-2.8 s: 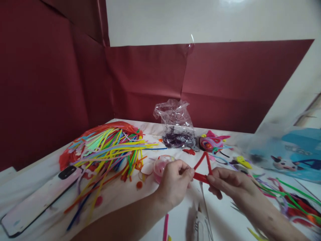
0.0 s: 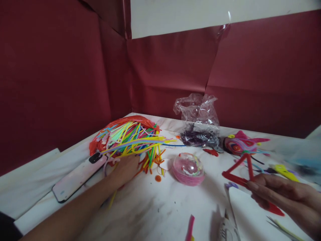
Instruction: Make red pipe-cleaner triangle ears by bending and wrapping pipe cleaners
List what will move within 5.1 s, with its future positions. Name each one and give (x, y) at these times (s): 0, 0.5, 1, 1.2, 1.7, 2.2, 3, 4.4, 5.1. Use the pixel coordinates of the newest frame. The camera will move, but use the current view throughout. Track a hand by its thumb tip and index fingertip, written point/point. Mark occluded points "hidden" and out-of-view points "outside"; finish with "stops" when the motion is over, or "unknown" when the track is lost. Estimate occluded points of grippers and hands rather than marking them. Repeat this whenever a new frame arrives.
red pipe-cleaner triangle: hidden hidden (255, 171) (267, 172) (269, 176) (239, 148) (216, 126) (255, 187) (259, 199)
long red pipe cleaner: hidden (132, 138) (153, 165) (211, 201) (251, 221) (208, 190) (168, 206) outside outside
left hand: (140, 164)/(138, 167) (118, 131)/(117, 134) (134, 96)/(134, 102) (232, 148)/(229, 152) (258, 186)/(266, 186) (231, 156)/(230, 162) (209, 136)/(207, 137) (239, 168)/(245, 159) (246, 182)/(260, 166)

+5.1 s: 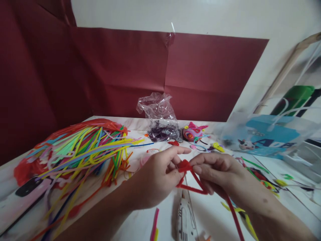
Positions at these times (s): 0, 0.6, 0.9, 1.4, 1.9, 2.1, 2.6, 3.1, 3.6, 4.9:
red pipe-cleaner triangle: (191, 181) (185, 149) (190, 151) (192, 153) (184, 148) (186, 151) (185, 151) (187, 155) (187, 156) (196, 171)
long red pipe cleaner: (227, 197) (224, 202) (225, 212) (226, 216) (235, 206) (234, 203) (237, 209) (230, 201) (226, 197) (212, 175)
left hand: (183, 170)/(192, 153) (178, 153)/(180, 150) (182, 158)/(187, 154) (180, 157)/(185, 159) (175, 150)/(176, 151) (176, 151)/(177, 153) (180, 151)/(179, 152) (180, 152)/(179, 155) (179, 152)/(179, 156) (194, 171)/(193, 172)
right hand: (191, 164)/(188, 172) (194, 158)/(195, 171) (191, 158)/(193, 172) (189, 158)/(191, 171) (195, 158)/(196, 165) (195, 158)/(195, 168) (192, 160)/(195, 173) (191, 164)/(188, 169) (191, 167)/(191, 171) (194, 184)/(187, 164)

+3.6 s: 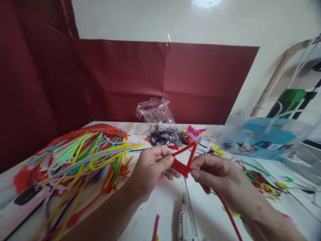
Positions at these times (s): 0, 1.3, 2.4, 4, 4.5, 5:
red pipe-cleaner triangle: (185, 160) (194, 176) (199, 174) (162, 219) (170, 190) (189, 148)
long red pipe cleaner: (223, 201) (208, 179) (227, 207) (240, 200) (233, 183) (226, 166)
left hand: (177, 157)/(177, 161) (192, 175)/(191, 177) (189, 179)/(192, 177) (164, 201)/(176, 198) (167, 187)/(168, 184) (182, 157)/(181, 155)
right hand: (189, 172)/(190, 176) (192, 188)/(185, 168) (189, 172)/(198, 183) (206, 156)/(204, 159) (210, 155)/(210, 157) (222, 173)/(221, 179)

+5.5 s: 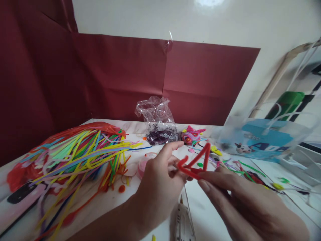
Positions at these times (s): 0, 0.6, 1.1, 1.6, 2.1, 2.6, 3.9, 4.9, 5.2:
red pipe-cleaner triangle: (199, 163) (197, 157) (196, 155) (201, 165) (196, 160) (204, 167) (202, 167) (202, 168) (198, 165)
long red pipe cleaner: (193, 174) (195, 168) (203, 169) (209, 175) (199, 169) (243, 213) (234, 212) (231, 212) (231, 211)
left hand: (186, 171)/(187, 146) (185, 166)/(186, 154) (186, 165)/(191, 157) (191, 171)/(193, 165) (186, 163)/(186, 163) (194, 172)/(194, 169) (189, 168)/(189, 172) (189, 165)/(188, 173) (194, 167)/(191, 169)
right hand: (203, 182)/(194, 179) (202, 174)/(197, 180) (202, 175)/(197, 179) (205, 171)/(206, 180) (201, 170)/(202, 163) (204, 177)/(205, 182) (197, 172)/(210, 186) (196, 173)/(210, 189) (195, 170)/(206, 182)

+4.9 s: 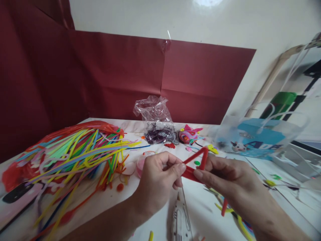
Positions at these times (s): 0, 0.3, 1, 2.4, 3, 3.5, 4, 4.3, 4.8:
red pipe-cleaner triangle: (197, 165) (194, 162) (196, 161) (195, 155) (190, 158) (191, 151) (190, 155) (190, 157) (187, 157)
long red pipe cleaner: (224, 206) (225, 205) (228, 206) (218, 200) (215, 204) (189, 159) (237, 223) (231, 215) (230, 203)
left hand: (186, 163)/(184, 170) (190, 164)/(187, 166) (184, 156)/(184, 157) (179, 151)/(181, 153) (176, 150)/(176, 154) (185, 170)/(190, 154) (184, 169)/(188, 162) (182, 167)/(190, 169) (183, 159)/(186, 162)
right hand: (192, 170)/(205, 185) (191, 167)/(201, 179) (190, 169)/(196, 182) (191, 164)/(203, 178) (188, 164)/(198, 180) (188, 163)/(185, 167) (188, 166)/(189, 180) (185, 167)/(187, 177) (190, 160)/(196, 164)

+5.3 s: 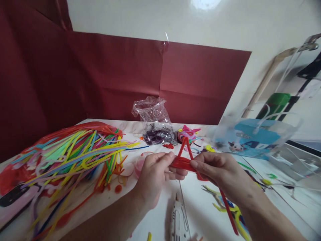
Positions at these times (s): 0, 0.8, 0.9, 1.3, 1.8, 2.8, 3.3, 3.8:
red pipe-cleaner triangle: (184, 157) (184, 164) (184, 165) (185, 163) (183, 159) (184, 161) (183, 161) (187, 165)
long red pipe cleaner: (224, 199) (225, 199) (226, 195) (226, 197) (222, 194) (225, 199) (221, 193) hidden
left hand: (178, 152)/(181, 161) (179, 161)/(178, 170) (178, 161)/(178, 172) (178, 161)/(178, 170) (178, 160)/(180, 166) (182, 160)/(183, 165) (182, 159)/(182, 164) (184, 163)/(181, 161)
right hand: (188, 160)/(198, 174) (189, 167)/(194, 178) (191, 166)/(195, 177) (190, 164)/(195, 175) (188, 160)/(192, 167) (188, 163)/(194, 175) (189, 169)/(191, 176) (189, 175)/(188, 182)

